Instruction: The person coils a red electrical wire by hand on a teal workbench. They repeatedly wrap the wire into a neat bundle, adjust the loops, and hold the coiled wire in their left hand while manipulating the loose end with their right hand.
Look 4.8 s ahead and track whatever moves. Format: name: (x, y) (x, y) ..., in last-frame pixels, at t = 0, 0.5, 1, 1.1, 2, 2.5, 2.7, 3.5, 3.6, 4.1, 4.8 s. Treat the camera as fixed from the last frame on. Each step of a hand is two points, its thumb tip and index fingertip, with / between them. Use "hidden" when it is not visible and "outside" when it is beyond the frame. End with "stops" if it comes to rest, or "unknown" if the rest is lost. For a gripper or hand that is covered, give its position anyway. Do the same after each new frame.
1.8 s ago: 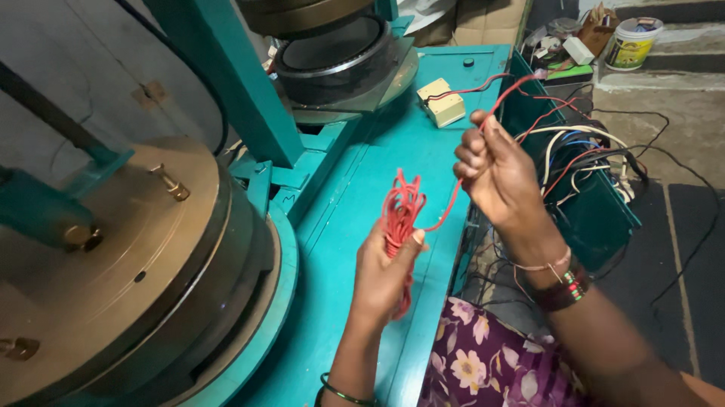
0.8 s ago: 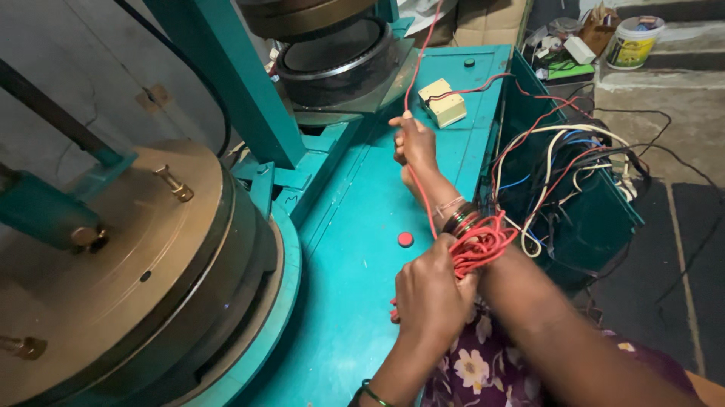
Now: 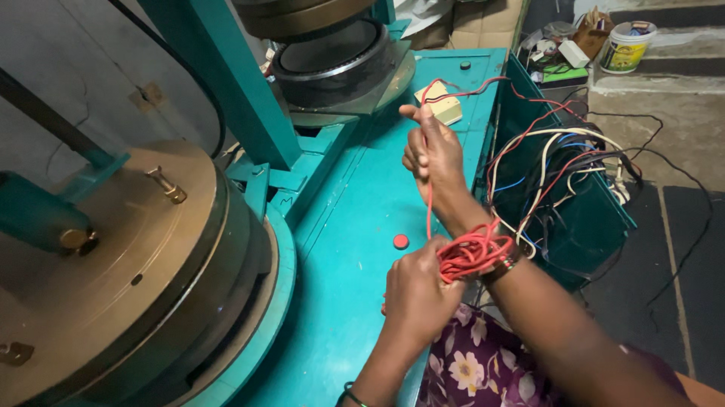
red electrical wire bundle: (459, 260) (466, 257) (515, 291) (526, 294) (519, 302) (528, 317) (502, 313) (439, 248) (451, 257) (436, 257) (367, 230)
left hand: (464, 273)/(453, 255) (469, 277)/(455, 247) (500, 312)/(492, 282) (520, 315)/(503, 293) (513, 318)/(498, 293) (524, 333)/(506, 311) (510, 323)/(498, 295) (470, 262)/(458, 241) (485, 277)/(469, 257) (466, 276)/(428, 259) (382, 222)/(387, 225)
right hand: (430, 107)/(401, 113) (406, 104)/(388, 115) (437, 70)/(427, 77) (446, 61)/(437, 63) (473, 0)/(463, 23) outside/(466, 15) outside/(469, 12) (471, 131)/(447, 144) (456, 131)/(437, 151) (470, 151)/(445, 194) (500, 114)/(481, 122)

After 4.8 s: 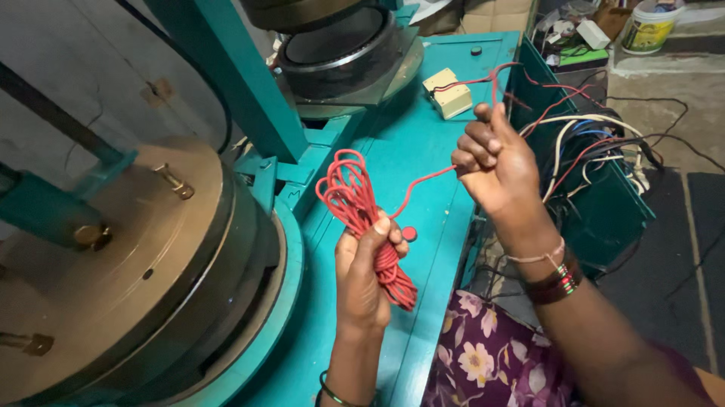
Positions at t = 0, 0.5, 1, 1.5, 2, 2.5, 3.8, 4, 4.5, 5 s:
red electrical wire bundle: (368, 226) (453, 244) (480, 246) (519, 278) (418, 242) (383, 250) (455, 285) (425, 254) (376, 237) (367, 238)
left hand: (381, 219)/(387, 221) (473, 256)/(453, 227) (488, 273)/(459, 253) (524, 301)/(496, 280) (458, 261)/(445, 259) (349, 222)/(405, 225) (465, 298)/(453, 316) (445, 265)/(412, 261) (357, 220)/(395, 236) (338, 220)/(383, 235)
right hand: (504, 105)/(485, 114) (423, 106)/(414, 112) (422, 116)/(413, 125) (453, 79)/(435, 92) (472, 80)/(428, 82) (469, 165)/(449, 176) (429, 136)/(426, 155) (478, 120)/(465, 149) (543, 116)/(527, 131) (496, 129)/(473, 130)

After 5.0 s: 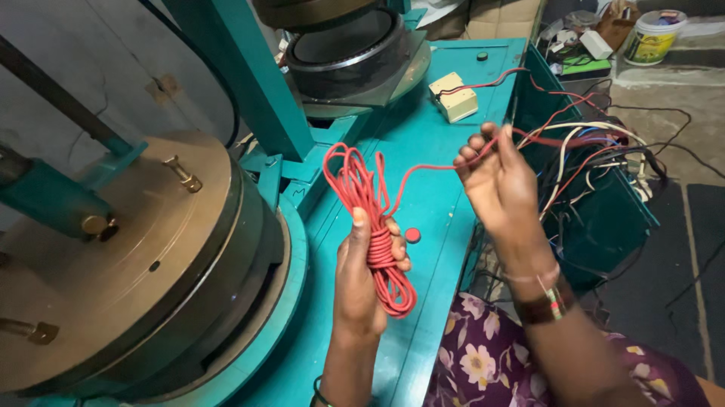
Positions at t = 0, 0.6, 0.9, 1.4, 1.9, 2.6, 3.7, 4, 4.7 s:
red electrical wire bundle: (376, 235) (375, 242) (333, 245) (310, 232) (262, 238) (288, 233) (331, 245) (368, 288) (353, 364)
left hand: (349, 216)/(393, 232) (356, 228)/(397, 247) (370, 248)/(368, 253) (333, 230)/(330, 225) (291, 230)/(292, 234) (305, 223)/(294, 220) (357, 228)/(330, 239) (342, 228)/(313, 228) (389, 229)/(387, 251)
right hand: (507, 128)/(484, 130) (431, 206)/(430, 178) (423, 229)/(407, 205) (403, 291)/(386, 259) (419, 293)/(401, 271) (432, 329)/(409, 309) (466, 221)/(460, 218) (417, 220)/(418, 217) (415, 224)/(397, 209)

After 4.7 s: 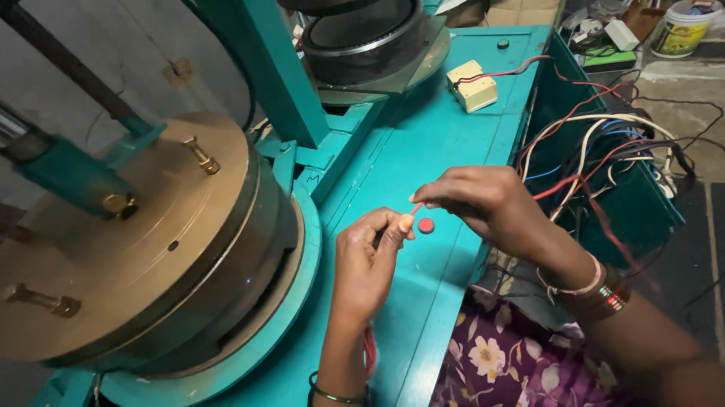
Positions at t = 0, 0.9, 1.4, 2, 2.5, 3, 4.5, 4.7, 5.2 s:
red electrical wire bundle: (369, 348) (381, 350) (318, 296) (372, 329) (313, 312) (423, 299) (402, 315) (405, 307) (401, 316)
left hand: (409, 215)/(406, 238) (423, 223)/(416, 239) (433, 260)/(421, 266) (417, 239)/(415, 225) (428, 265)/(437, 248) (437, 236)/(441, 212) (357, 229)/(362, 206) (366, 217)/(355, 180) (345, 234)/(359, 177)
right hand: (437, 211)/(418, 195) (504, 200)/(463, 194) (512, 243)/(473, 241) (558, 190)/(510, 191) (533, 172)/(514, 167) (498, 199)/(475, 194) (519, 154)/(508, 142) (514, 157)/(505, 144) (519, 168)/(509, 146)

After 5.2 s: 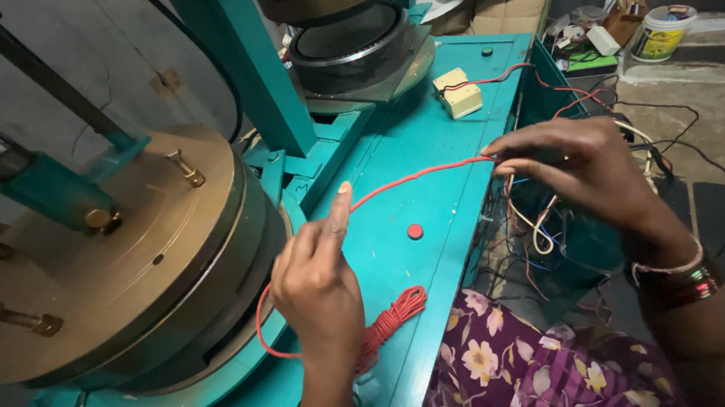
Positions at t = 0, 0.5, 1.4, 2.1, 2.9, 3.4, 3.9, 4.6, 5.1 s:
red electrical wire bundle: (387, 323) (384, 329) (386, 328) (415, 306) (420, 302) (433, 206) (447, 213) (449, 222) (448, 228)
left hand: (330, 243)/(341, 187) (319, 258)/(348, 215) (341, 258)/(358, 199) (394, 245)/(401, 194) (398, 248)/(412, 200) (412, 245)/(424, 206) (416, 253)/(435, 217) (412, 276)/(433, 230) (408, 285)/(432, 232)
right hand: (499, 174)/(488, 153) (525, 135)/(495, 153) (549, 99)/(547, 92) (473, 116)/(442, 93) (471, 113)/(445, 91) (478, 110)/(455, 92) (541, 67)/(521, 42) (571, 38)/(551, 16) (578, 37)/(560, 18)

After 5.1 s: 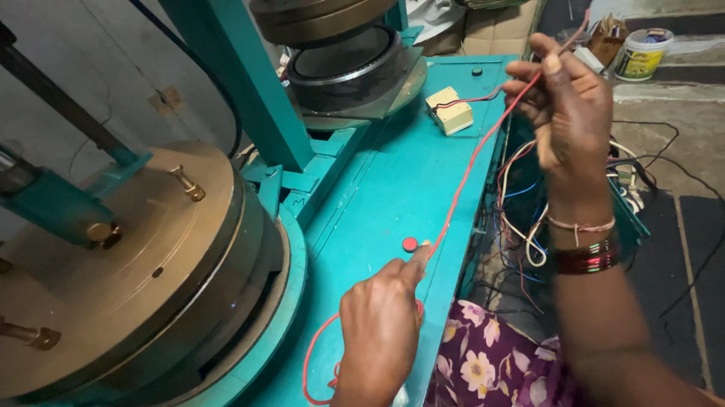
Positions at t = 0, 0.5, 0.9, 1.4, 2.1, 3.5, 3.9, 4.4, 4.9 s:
red electrical wire bundle: (439, 240) (445, 251) (444, 246) (457, 256) (431, 227) (432, 242) stops
left hand: (401, 297)/(424, 243) (406, 302)/(430, 255) (406, 299)/(429, 252) (417, 297)/(440, 264) (409, 264)/(417, 228) (424, 263)/(425, 254) (424, 259)/(419, 264) (423, 261)/(408, 247) (413, 265)/(413, 259)
right hand: (554, 58)/(537, 41) (564, 54)/(560, 24) (581, 41)/(561, 25) (591, 41)/(576, 38) (486, 134)/(457, 117) (454, 195)/(434, 177) (442, 222)/(429, 193) (453, 202)/(444, 175) (448, 224)/(428, 203)

